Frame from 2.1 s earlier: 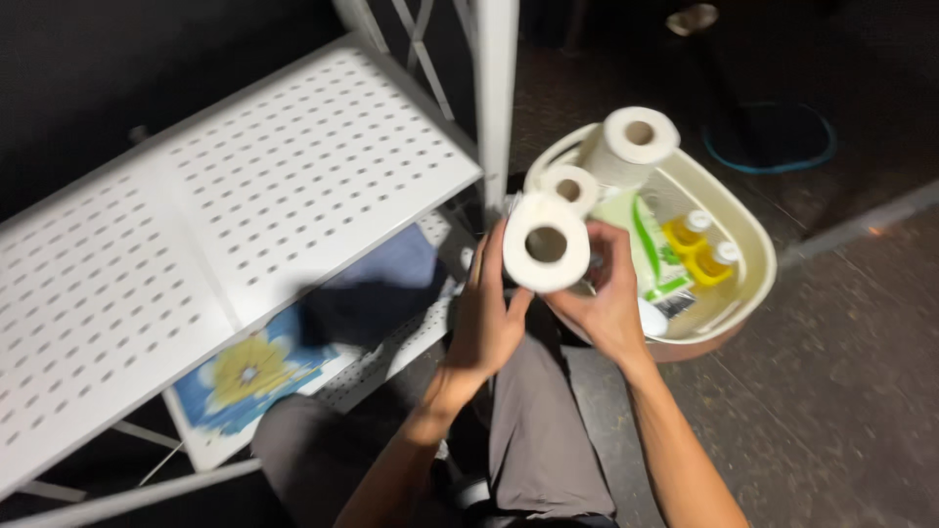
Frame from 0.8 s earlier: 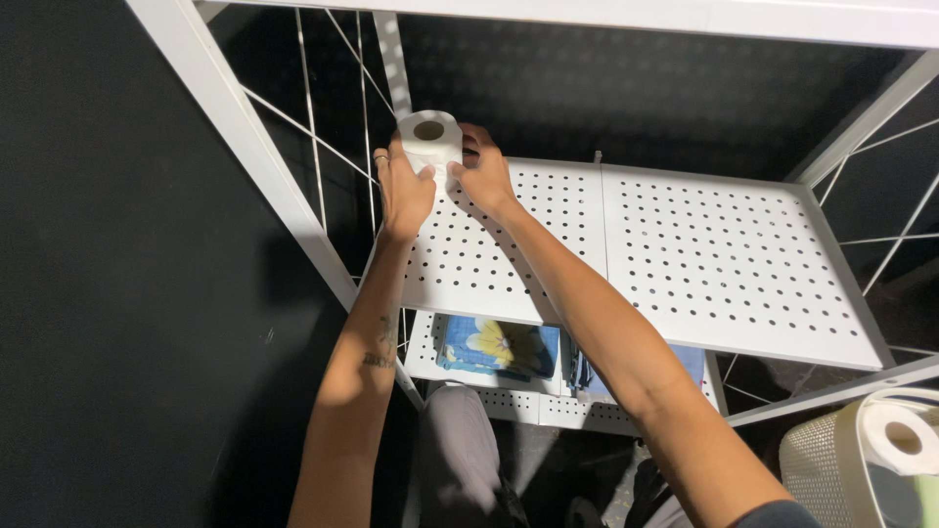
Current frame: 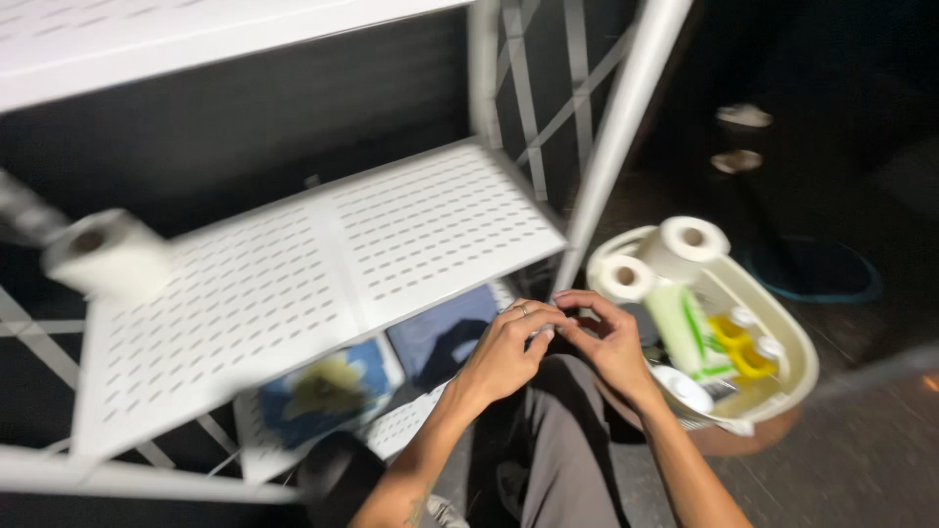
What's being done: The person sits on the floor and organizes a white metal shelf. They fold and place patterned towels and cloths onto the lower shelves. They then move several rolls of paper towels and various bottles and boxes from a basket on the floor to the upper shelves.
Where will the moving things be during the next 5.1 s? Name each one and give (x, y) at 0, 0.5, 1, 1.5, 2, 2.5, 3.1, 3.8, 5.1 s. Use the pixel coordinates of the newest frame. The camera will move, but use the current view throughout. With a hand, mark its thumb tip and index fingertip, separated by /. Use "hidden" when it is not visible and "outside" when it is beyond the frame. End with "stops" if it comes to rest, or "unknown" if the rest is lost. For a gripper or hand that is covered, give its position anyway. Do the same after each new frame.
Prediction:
white paper roll: (684, 249) (679, 249) (681, 257) (428, 309) (195, 238) (176, 224) (167, 221) stops
white paper roll: (622, 279) (622, 279) (622, 279) (622, 279) (622, 279) (622, 279) (622, 279) (637, 270) (437, 324)
left hand: (552, 337)/(573, 329) (667, 283)/(662, 238) (677, 293)/(681, 253) (431, 356)/(386, 344) (209, 290)/(155, 257) (200, 276)/(160, 247) (315, 285)/(329, 254) (613, 302)/(629, 291) (468, 368)/(395, 303)
right hand: (563, 333)/(561, 308) (686, 271)/(739, 232) (680, 293)/(723, 253) (451, 344)/(448, 279) (213, 270)/(217, 211) (191, 243)/(204, 189) (319, 275)/(291, 249) (633, 302)/(635, 278) (467, 369)/(459, 292)

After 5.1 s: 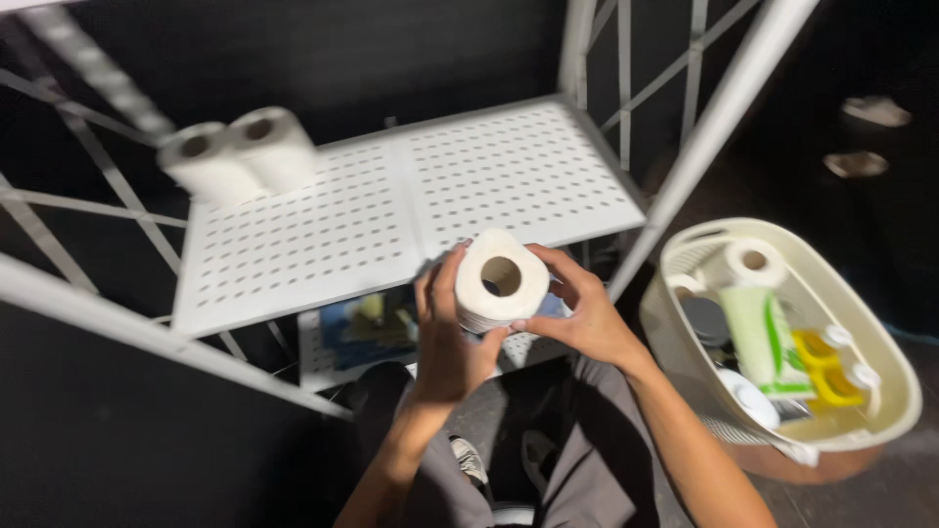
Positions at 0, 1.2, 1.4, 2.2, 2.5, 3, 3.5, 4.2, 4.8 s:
white paper roll: (500, 283) (216, 198) stops
white paper roll: (750, 265) (750, 265) (750, 265) (770, 264) (771, 264) (760, 230) (432, 227) (272, 177) (288, 176)
left hand: (521, 334)/(463, 255) (279, 241)/(234, 191) (399, 266)/(417, 245) (712, 303)/(738, 276) (724, 301)/(754, 264) (720, 295)/(717, 211) (450, 285)/(385, 216) (294, 220)/(262, 175) (426, 274)/(437, 250)
right hand: (520, 335)/(527, 258) (286, 238)/(276, 196) (410, 273)/(399, 275) (733, 293)/(763, 269) (738, 285)/(757, 272) (743, 277)/(766, 250) (451, 284)/(462, 206) (299, 216)/(307, 163) (416, 273)/(411, 261)

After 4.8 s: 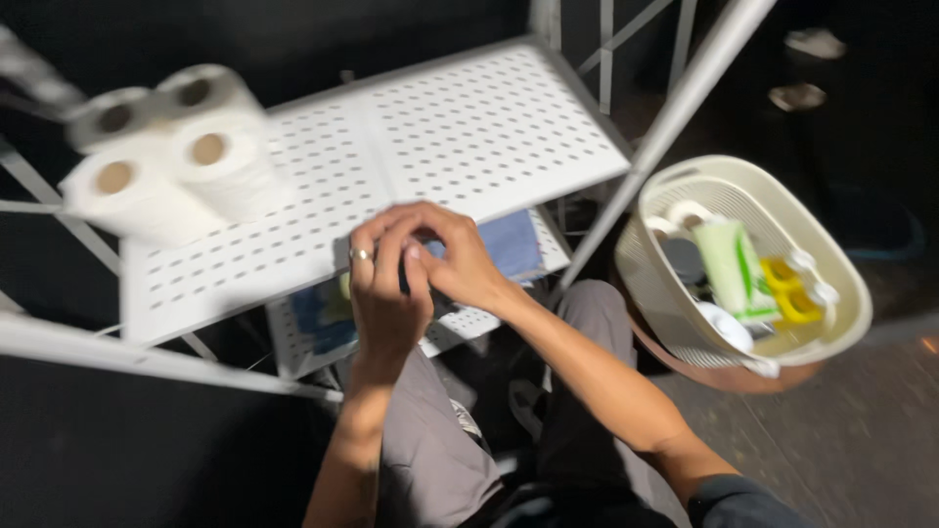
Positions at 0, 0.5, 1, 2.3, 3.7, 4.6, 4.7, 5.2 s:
light green powder bottle: (732, 270) (732, 270) (719, 244) (568, 63) outside stops
blue and white powder bottle: (723, 327) (723, 327) (723, 327) (723, 327) (723, 327) (735, 308) (746, 299) (679, 224)
left hand: (410, 252)/(417, 224) (650, 302)/(664, 301) (706, 295)/(704, 297) (584, 135)/(530, 33) (616, 202)/(639, 186) (716, 334)/(740, 293) (731, 334)/(745, 270) (675, 247)/(662, 177)
right hand: (396, 251)/(387, 240) (695, 287)/(692, 270) (703, 295)/(737, 243) (548, 140)/(587, 72) (613, 215)/(612, 199) (736, 322)/(740, 299) (749, 315)/(758, 285) (641, 282)/(667, 246)

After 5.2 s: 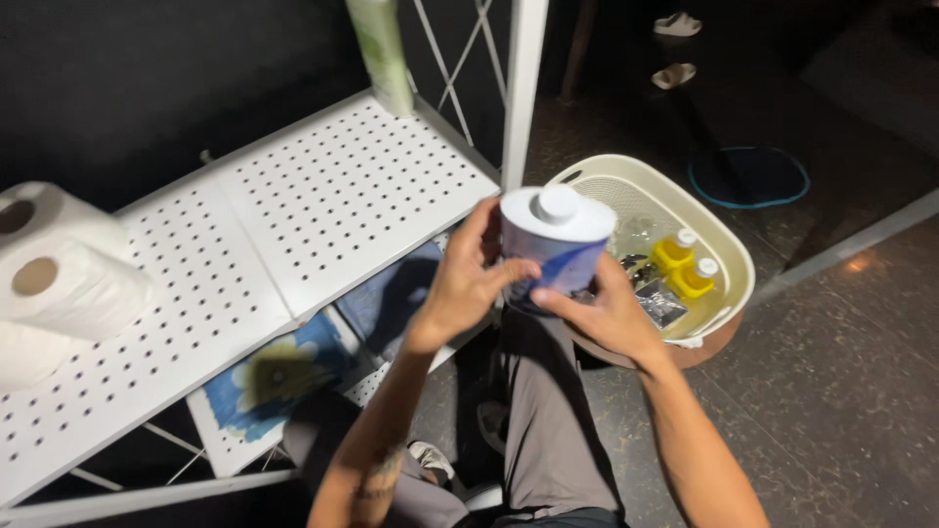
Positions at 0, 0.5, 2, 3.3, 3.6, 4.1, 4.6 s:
blue and white powder bottle: (555, 246) (371, 107) (348, 50) stops
black and white tea box: (659, 304) (659, 304) (659, 304) hidden (650, 308) (633, 241) (453, 172)
left hand: (548, 274)/(525, 208) (413, 157)/(343, 115) (389, 101)/(309, 54) (641, 322)/(629, 327) (635, 316)/(646, 296) (625, 285)/(599, 221) (463, 219)/(401, 164)
right hand: (537, 307)/(554, 267) (373, 172)/(395, 114) (379, 73)/(392, 20) (643, 338)/(643, 282) (657, 334)/(657, 285) (642, 272)/(672, 215) (481, 213)/(495, 172)

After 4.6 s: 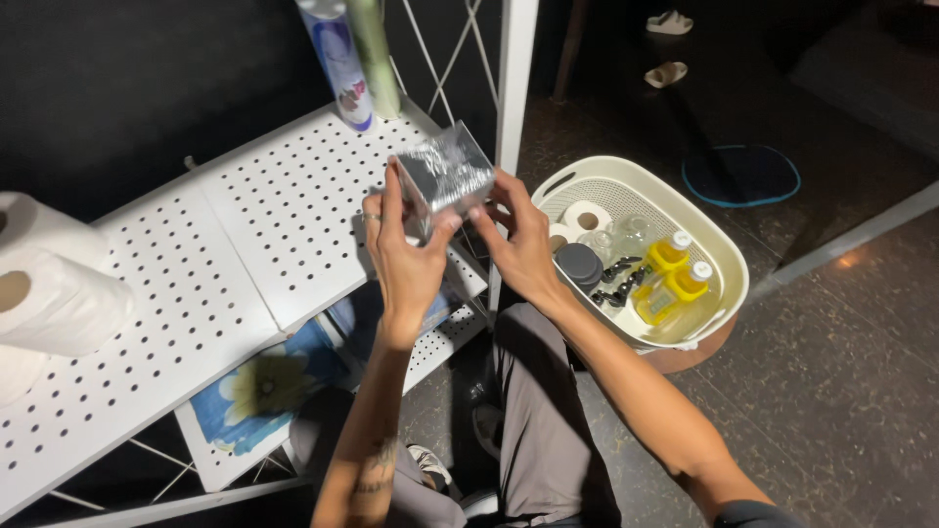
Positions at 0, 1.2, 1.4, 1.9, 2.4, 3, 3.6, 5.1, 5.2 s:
black and white tea box: (445, 179) (384, 105) (383, 105) (374, 102) stops
yellow drink bottle: (676, 289) (676, 289) (676, 289) (676, 289) (690, 296) (691, 292) (454, 194) (446, 105) (446, 105)
left hand: (455, 227)/(390, 171) (405, 161)/(350, 110) (401, 169)/(346, 113) (578, 309)/(598, 304) (678, 330)/(680, 293) (682, 323)/(681, 261) (486, 226)/(430, 155) (632, 259)/(650, 253) (646, 274)/(658, 255)
right hand: (473, 221)/(487, 179) (408, 142)/(421, 85) (415, 157)/(431, 92) (612, 296)/(608, 282) (690, 297)/(698, 279) (703, 298)/(700, 262) (458, 258)/(491, 196) (650, 262)/(665, 222) (669, 268)/(697, 227)

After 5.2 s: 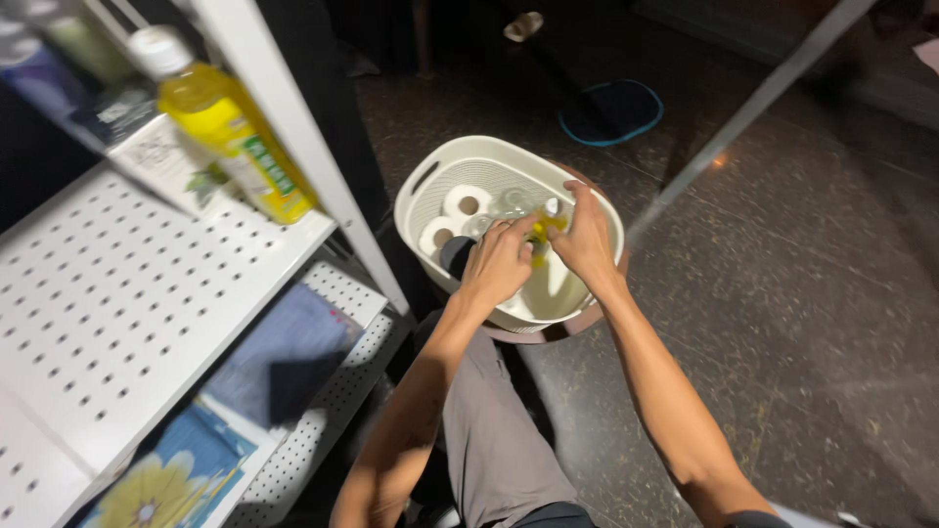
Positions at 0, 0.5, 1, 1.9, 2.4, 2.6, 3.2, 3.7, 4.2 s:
yellow drink bottle: (547, 226) (555, 226) (539, 238) (179, 223) (173, 174) (173, 167) (169, 185) stops
clear pump bottle with black top: hidden hidden hidden (499, 279) (499, 279) (499, 279) (518, 262) (530, 252) (536, 253)
left hand: (529, 253)/(536, 230) (546, 248)/(546, 215) (537, 280)/(519, 220) (253, 253)/(168, 223) (239, 214)/(163, 184) (242, 211)/(161, 181) (413, 306)/(423, 301) (528, 294)/(531, 288) (532, 283)/(532, 256)
right hand: (551, 238)/(565, 191) (553, 249)/(562, 234) (543, 281)/(530, 208) (265, 319)/(248, 255) (263, 295)/(239, 240) (268, 296)/(242, 249) (480, 278)/(469, 258) (535, 269)/(525, 253) (543, 257)/(548, 245)

